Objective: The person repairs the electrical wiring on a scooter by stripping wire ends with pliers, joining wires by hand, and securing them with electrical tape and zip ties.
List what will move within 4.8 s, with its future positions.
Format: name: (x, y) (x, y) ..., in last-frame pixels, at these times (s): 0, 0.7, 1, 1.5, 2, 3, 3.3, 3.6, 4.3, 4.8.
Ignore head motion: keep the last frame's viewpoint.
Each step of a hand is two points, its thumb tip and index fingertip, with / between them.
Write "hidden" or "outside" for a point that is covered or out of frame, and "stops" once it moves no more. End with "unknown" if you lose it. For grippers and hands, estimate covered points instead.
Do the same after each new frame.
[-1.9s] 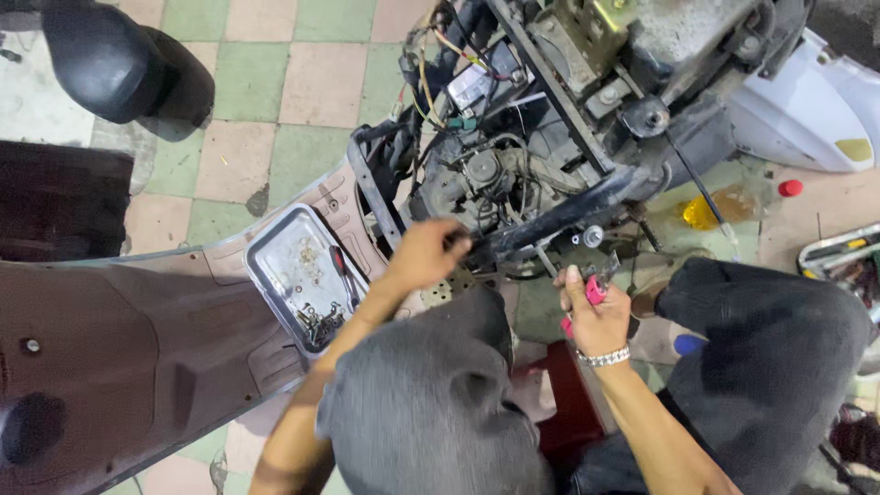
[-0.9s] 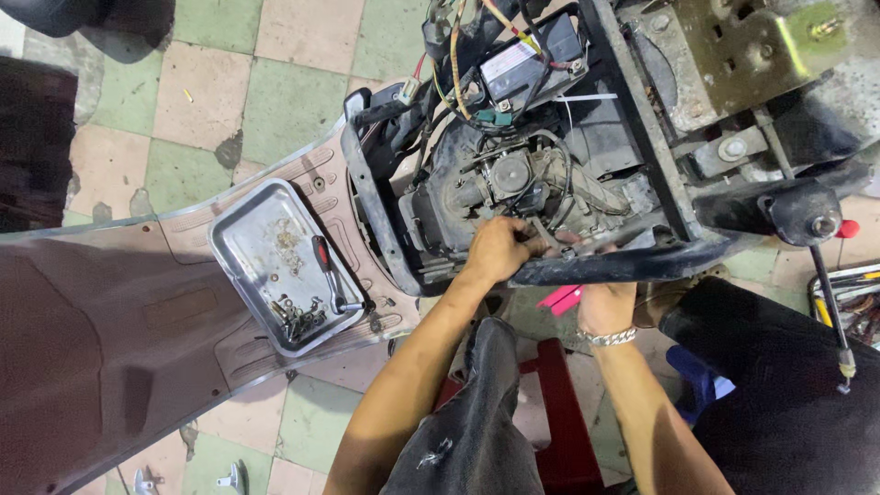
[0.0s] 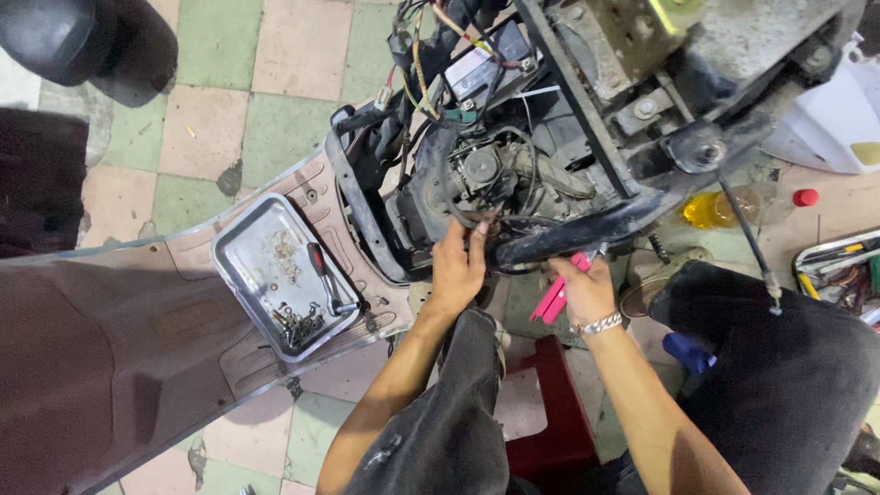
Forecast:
pink-handled cutting tool: (561, 289) (561, 305) (584, 369) (552, 339) (335, 298) (327, 286) stops
long gray rubber hose: (470, 220) (359, 261) (522, 397) (505, 322) (515, 327) (534, 338) stops
left hand: (481, 225)/(482, 214) (379, 281)/(394, 281) (492, 386)/(510, 384) (524, 383)/(524, 363) (347, 305)/(331, 304) (503, 213)/(498, 218) (478, 220)/(485, 219) (488, 218)/(492, 221) (495, 213)/(487, 228) (503, 220)/(489, 231)
right hand: (552, 256)/(545, 252) (553, 274)/(542, 271) (565, 334)/(551, 335) (549, 335)/(537, 320) (484, 313)/(482, 301) (606, 216)/(606, 219) (607, 218)/(596, 230) (661, 259)/(658, 259) (595, 254)/(607, 234) (511, 225)/(512, 222)

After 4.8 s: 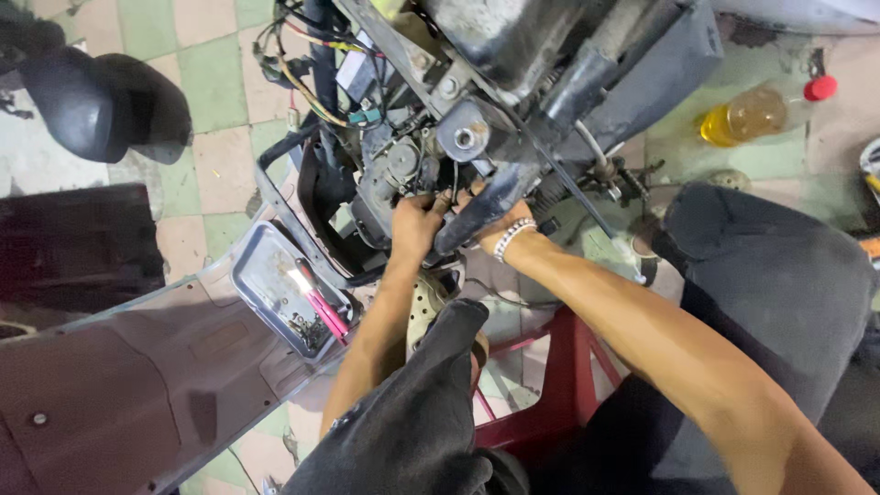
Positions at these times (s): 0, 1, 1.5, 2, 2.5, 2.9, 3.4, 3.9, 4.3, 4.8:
short black rubber hose: hidden hidden hidden hidden hidden (499, 251) (510, 279) (377, 308) (285, 303) (332, 285)
round silver valve with attached hoses: hidden hidden hidden hidden hidden hidden hidden hidden (636, 217) (604, 230)
left hand: (451, 202)/(442, 215) (441, 176)/(397, 126) (439, 178)/(399, 126) (438, 179)/(398, 127) (437, 178)/(399, 125) (428, 173)/(389, 143) (420, 282)/(422, 267) (324, 301)/(340, 294) (257, 281)/(264, 278) (288, 285)/(278, 273)
right hand: (462, 203)/(469, 199) (468, 214)/(477, 210) (469, 231)/(469, 211) (468, 237)/(475, 223) (469, 237)/(477, 216) (514, 271)/(517, 265) (510, 308)/(506, 306) (586, 267)/(582, 267) (628, 220)/(633, 207) (621, 207)/(616, 201)

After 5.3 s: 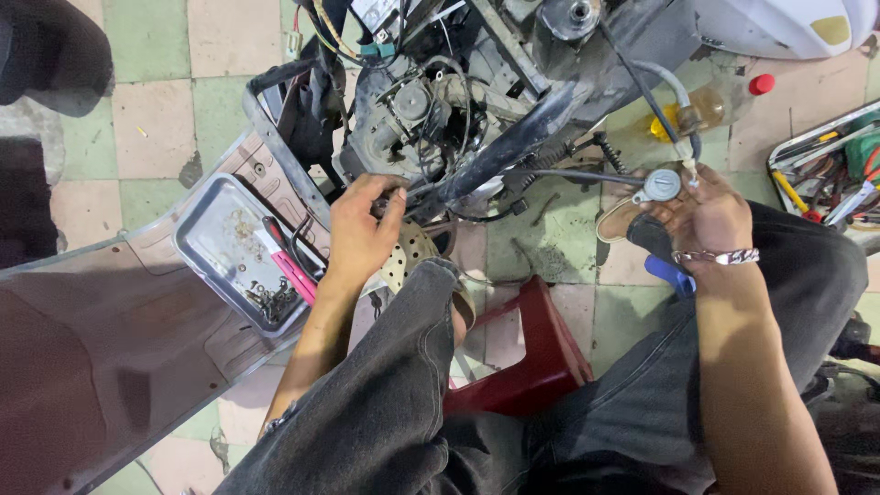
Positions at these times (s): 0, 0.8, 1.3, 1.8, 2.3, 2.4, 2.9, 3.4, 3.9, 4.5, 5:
round silver valve with attached hoses: (661, 186) (547, 157) (503, 196) (474, 213) (471, 210) (471, 211) (469, 224) (465, 219) (481, 220) (515, 182) (477, 131)
left hand: (399, 192)/(401, 181) (443, 141)/(448, 169) (453, 168)/(454, 172) (448, 179)/(451, 182) (448, 175)/(451, 173) (448, 173)/(449, 173) (443, 168)/(441, 169) (439, 162)/(439, 162) (447, 168)/(441, 166) (450, 163)/(447, 164) (438, 147)/(442, 140)
right hand: (687, 165)/(669, 163) (574, 149)/(566, 143) (496, 179)/(498, 159) (443, 158)/(457, 148) (449, 147)/(458, 141) (450, 146)/(459, 142) (446, 147)/(456, 148) (446, 138)/(452, 138) (455, 154)/(460, 142) (506, 202)/(502, 189) (491, 108)/(465, 114)

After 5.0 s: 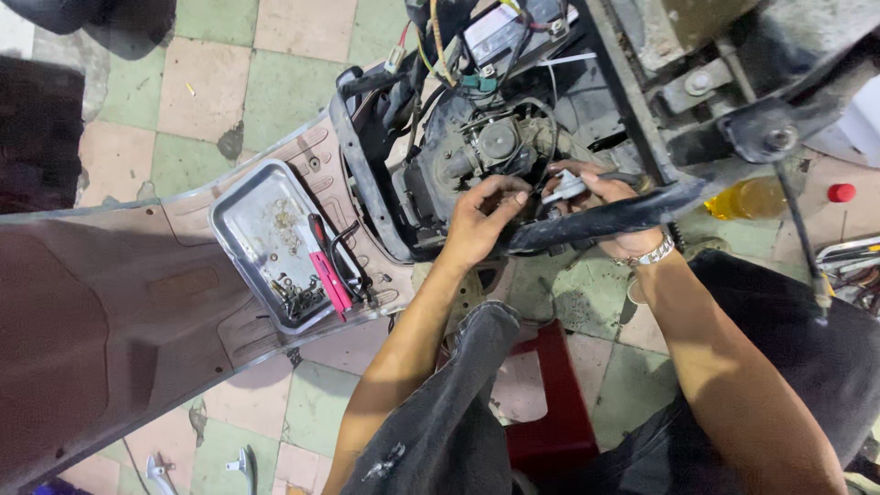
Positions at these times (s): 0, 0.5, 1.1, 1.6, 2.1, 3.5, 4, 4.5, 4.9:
round silver valve with attached hoses: (567, 188) (573, 191) (569, 190) (573, 197) (573, 275) (574, 265) stops
left hand: (523, 197)/(527, 189) (543, 216)/(545, 199) (542, 222)/(543, 205) (538, 225)/(539, 205) (509, 210)/(508, 196) (480, 244)/(479, 235) (487, 252)/(483, 242) (478, 258)/(478, 248) (321, 305)/(325, 290)
right hand: (589, 171)/(557, 168) (599, 179)/(564, 171) (594, 175)/(556, 175) (601, 187)/(561, 181) (586, 255)/(570, 256) (579, 287)/(586, 275) (589, 288)/(586, 278) (569, 296)/(571, 281) (685, 406)/(672, 376)

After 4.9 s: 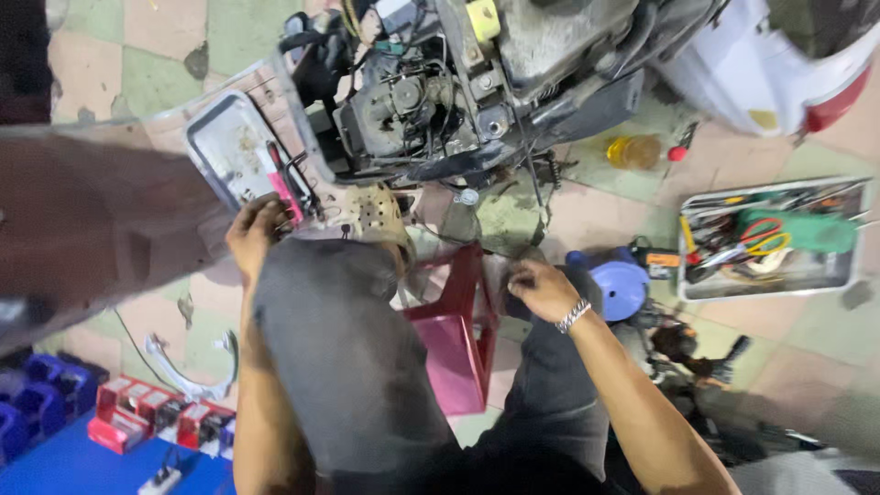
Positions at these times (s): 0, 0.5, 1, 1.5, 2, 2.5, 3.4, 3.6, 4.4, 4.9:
left hand: (275, 206)/(278, 197) outside (263, 406)/(264, 378) outside outside outside outside outside outside outside
right hand: (513, 287)/(513, 271) (486, 393)/(478, 361) (243, 430)/(248, 416) outside outside outside outside outside outside outside

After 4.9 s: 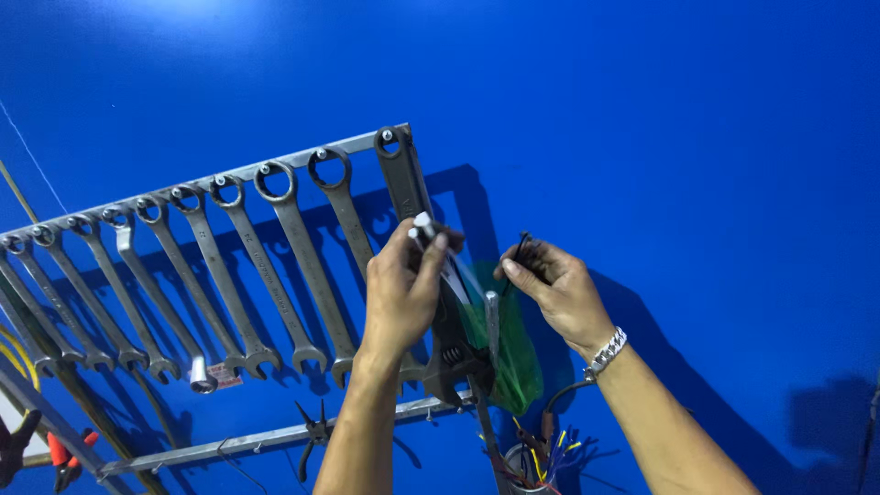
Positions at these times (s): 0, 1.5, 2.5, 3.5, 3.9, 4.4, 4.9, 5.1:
bunch of black zip ties: (510, 268) (506, 243) outside outside outside outside outside outside
left hand: (448, 242)/(454, 235) (421, 256)/(416, 259) outside outside outside outside outside outside
right hand: (509, 267)/(504, 262) (491, 193)/(496, 232) outside outside outside outside outside outside

